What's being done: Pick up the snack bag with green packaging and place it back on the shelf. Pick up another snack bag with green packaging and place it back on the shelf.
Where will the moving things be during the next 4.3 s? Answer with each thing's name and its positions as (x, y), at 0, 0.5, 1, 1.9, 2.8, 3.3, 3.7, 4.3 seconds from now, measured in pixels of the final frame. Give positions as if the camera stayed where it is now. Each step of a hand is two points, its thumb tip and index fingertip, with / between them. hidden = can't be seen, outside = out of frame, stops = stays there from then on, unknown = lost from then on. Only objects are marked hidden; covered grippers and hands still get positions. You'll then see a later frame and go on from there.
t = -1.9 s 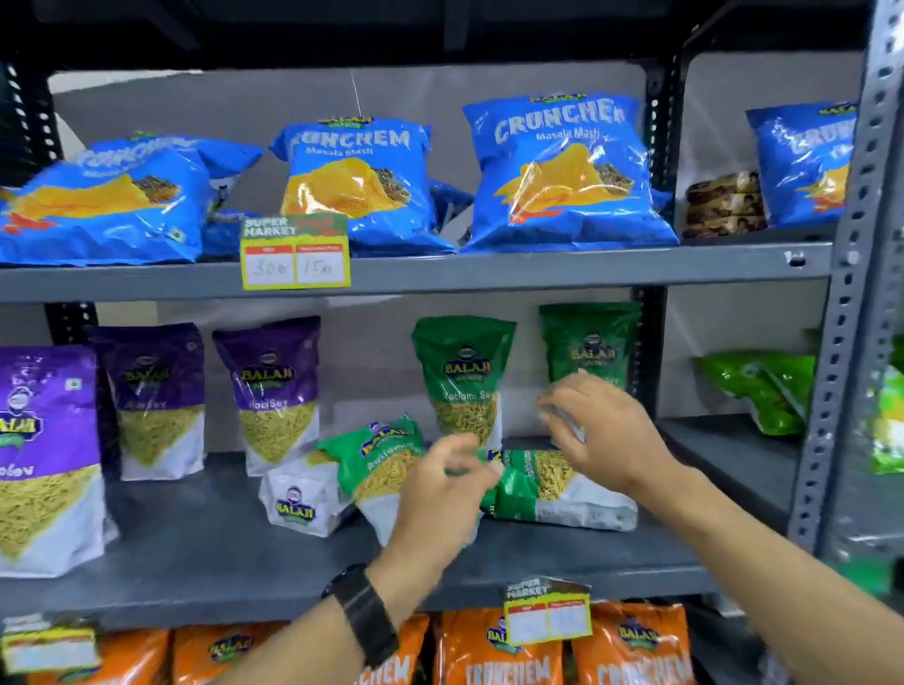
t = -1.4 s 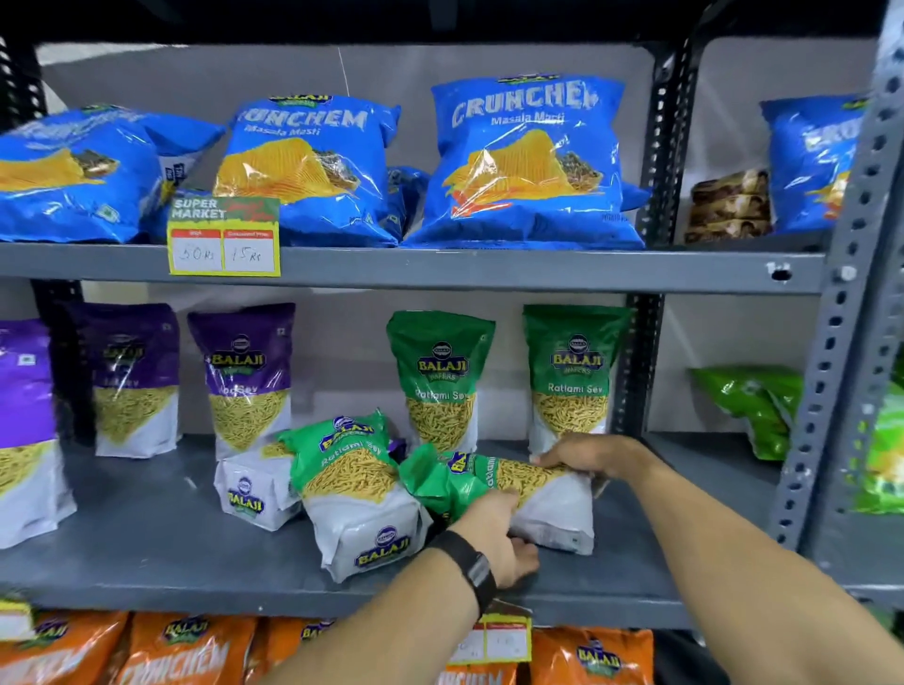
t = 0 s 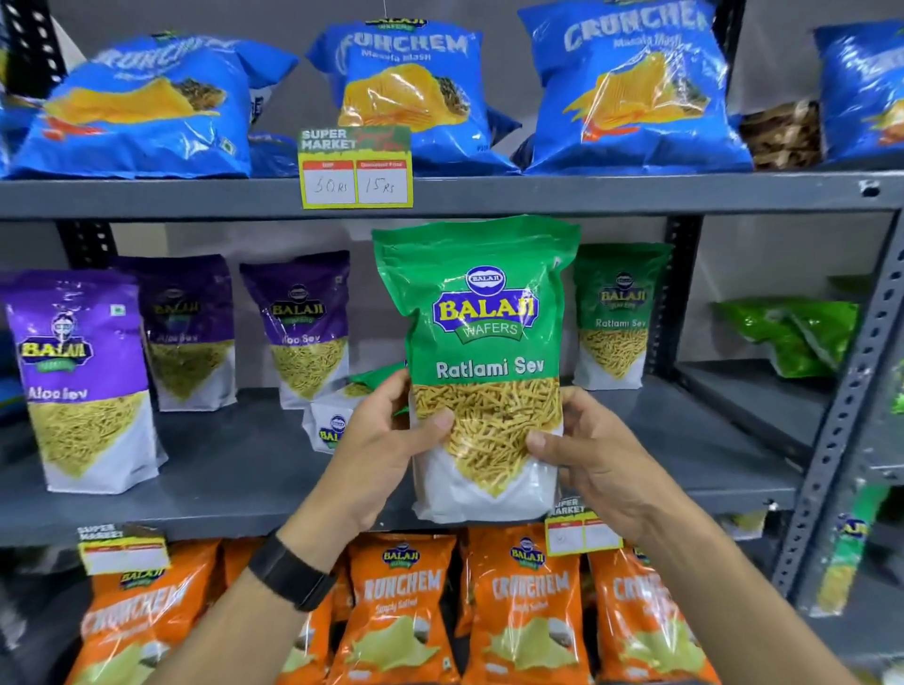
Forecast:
green Ratlami Sev snack bag: (483, 369) (600, 347) (636, 360) (643, 358) stops
green Ratlami Sev snack bag: (374, 383) (374, 383) (374, 383) (444, 419) (436, 371) (455, 365) (502, 358) (502, 359)
left hand: (446, 421)/(437, 377) (582, 379)/(573, 349) (620, 395)/(605, 365) (433, 402)/(421, 436) (416, 428)/(419, 402) (434, 424)/(434, 399) (482, 416)/(476, 385) (337, 366)/(344, 363)
right hand: (524, 447)/(532, 416) (625, 399)/(632, 377) (659, 408)/(673, 380) (461, 402)/(476, 418) (485, 435)/(500, 417) (492, 429)/(500, 408) (519, 415)/(532, 394) (444, 433)/(451, 428)

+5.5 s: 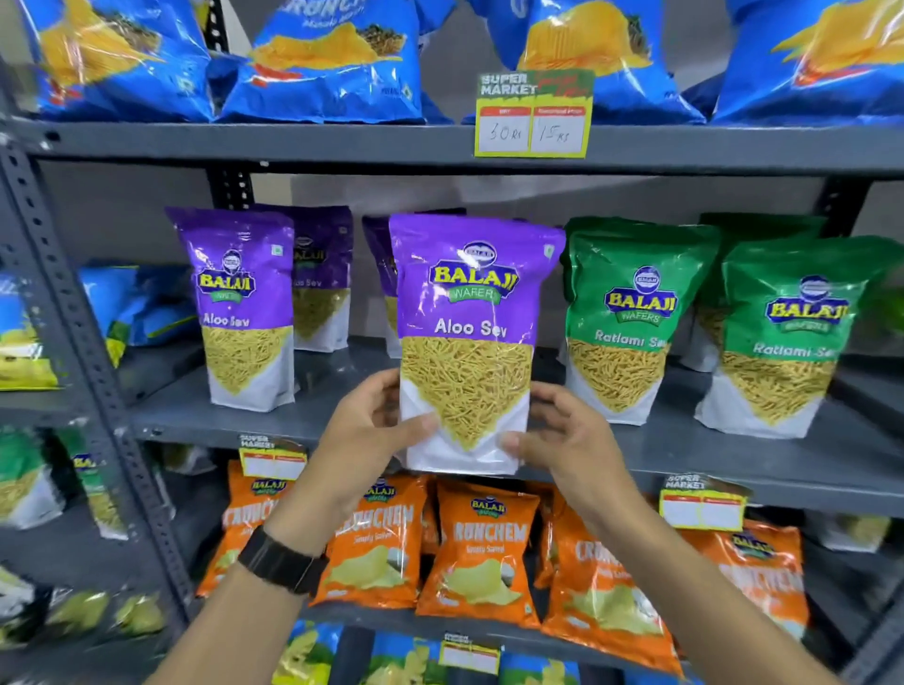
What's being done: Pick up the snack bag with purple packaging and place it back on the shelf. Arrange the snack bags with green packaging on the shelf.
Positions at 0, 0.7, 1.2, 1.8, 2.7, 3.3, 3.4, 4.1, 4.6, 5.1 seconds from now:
green Ratlami Sev snack bag: (784, 340) (784, 340) (784, 340) (784, 340) (784, 340) (784, 340) (784, 340) (784, 340) (784, 340) (763, 343)
green Ratlami Sev snack bag: (629, 325) (629, 325) (629, 325) (629, 325) (629, 325) (623, 327) (622, 328) (644, 341) (652, 339) (652, 339)
purple Aloo Sev snack bag: (469, 342) (455, 333) (417, 327) (367, 327) stops
left hand: (432, 427)/(426, 383) (420, 415)/(411, 367) (383, 389)/(384, 353) (338, 401)/(338, 368) (311, 382)/(319, 352) (580, 400)/(549, 359) (592, 399)/(561, 357) (614, 421)/(591, 384) (607, 375)/(597, 370) (791, 398)/(710, 361)
right hand: (501, 446)/(511, 397) (482, 431)/(498, 384) (436, 407)/(451, 372) (389, 407)/(401, 378) (395, 411)/(412, 369) (653, 408)/(675, 371) (646, 411)/(669, 365) (665, 421)/(677, 391) (726, 422)/(728, 393) (791, 418)/(809, 381)

